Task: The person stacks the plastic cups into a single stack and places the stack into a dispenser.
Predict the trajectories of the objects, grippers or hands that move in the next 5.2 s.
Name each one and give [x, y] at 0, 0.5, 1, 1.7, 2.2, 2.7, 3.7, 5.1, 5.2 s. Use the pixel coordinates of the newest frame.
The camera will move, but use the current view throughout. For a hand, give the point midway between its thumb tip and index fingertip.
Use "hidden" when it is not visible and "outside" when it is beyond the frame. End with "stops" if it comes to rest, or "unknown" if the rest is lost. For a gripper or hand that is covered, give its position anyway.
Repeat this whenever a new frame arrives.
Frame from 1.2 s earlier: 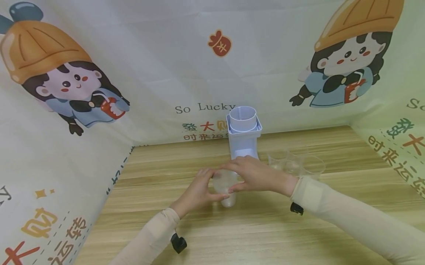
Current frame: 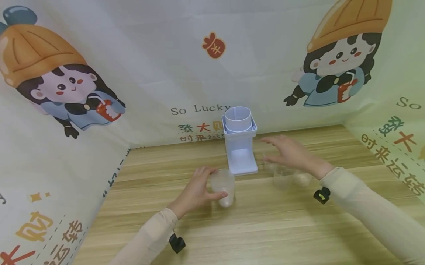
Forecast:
clear plastic cup: [271, 162] [271, 160] [271, 160] [271, 160] [270, 161] [268, 159] [267, 150] [263, 155] [262, 156]

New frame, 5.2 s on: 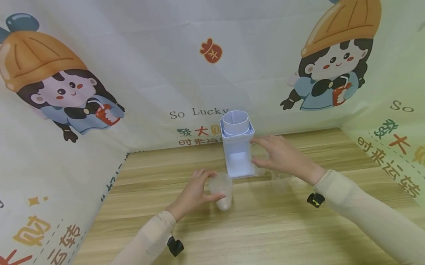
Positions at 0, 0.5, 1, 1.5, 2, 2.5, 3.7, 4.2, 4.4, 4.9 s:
clear plastic cup: [259, 159] [253, 162] [246, 162] [239, 158] [226, 160] [221, 165] [221, 182] [221, 185] stops
right hand: [244, 149] [239, 153] [232, 152] [226, 148] [214, 150] [210, 154] [208, 172] [209, 175] stops

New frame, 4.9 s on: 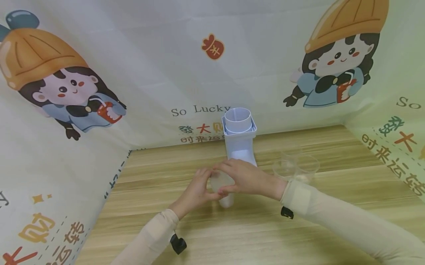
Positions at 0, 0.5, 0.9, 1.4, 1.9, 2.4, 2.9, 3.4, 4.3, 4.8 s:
clear plastic cup: [284, 170] [284, 170] [284, 170] [284, 170] [284, 175] [284, 175] [283, 175] [279, 175] [256, 182] [250, 177]
right hand: [210, 176] [213, 175] [231, 167] [258, 161] [270, 161] [269, 163] [269, 163] [266, 162] [245, 170] [239, 163]

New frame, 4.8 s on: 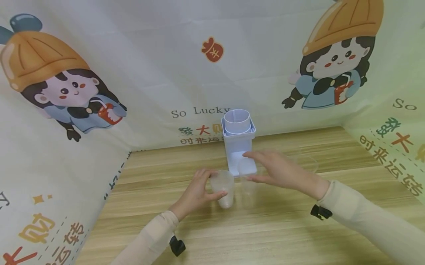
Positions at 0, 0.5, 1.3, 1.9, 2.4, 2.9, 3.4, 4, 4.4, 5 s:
clear plastic cup: [248, 177] [247, 166] [228, 163] [223, 166] [220, 169] [220, 176] [221, 182] [221, 184] [222, 185] hidden
right hand: [239, 164] [237, 153] [221, 151] [214, 156] [210, 158] [211, 165] [211, 173] [211, 174] [211, 175] [215, 171]

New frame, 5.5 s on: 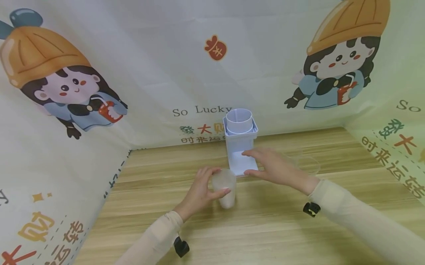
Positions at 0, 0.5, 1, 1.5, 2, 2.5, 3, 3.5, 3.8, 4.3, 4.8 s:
clear plastic cup: [291, 157] [291, 157] [289, 158] [287, 157] [284, 160] [280, 170] [266, 178] [252, 174] [245, 165] [230, 161] [224, 168]
right hand: [237, 161] [261, 149] [274, 146] [272, 145] [270, 148] [265, 159] [252, 166] [241, 164] [237, 154] [222, 152] [216, 160]

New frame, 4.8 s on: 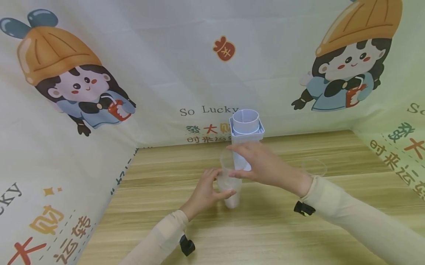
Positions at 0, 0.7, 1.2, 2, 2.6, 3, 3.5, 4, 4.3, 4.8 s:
clear plastic cup: [232, 167] [229, 180] [230, 184] [229, 185] hidden hidden hidden hidden hidden hidden
clear plastic cup: [315, 169] [315, 169] [315, 169] [315, 169] [315, 169] [313, 170] [312, 172] [305, 171] [300, 174] [289, 180]
right hand: [223, 160] [220, 169] [220, 172] [219, 176] [249, 172] [273, 166] [296, 160] [292, 160] [286, 164] [274, 168]

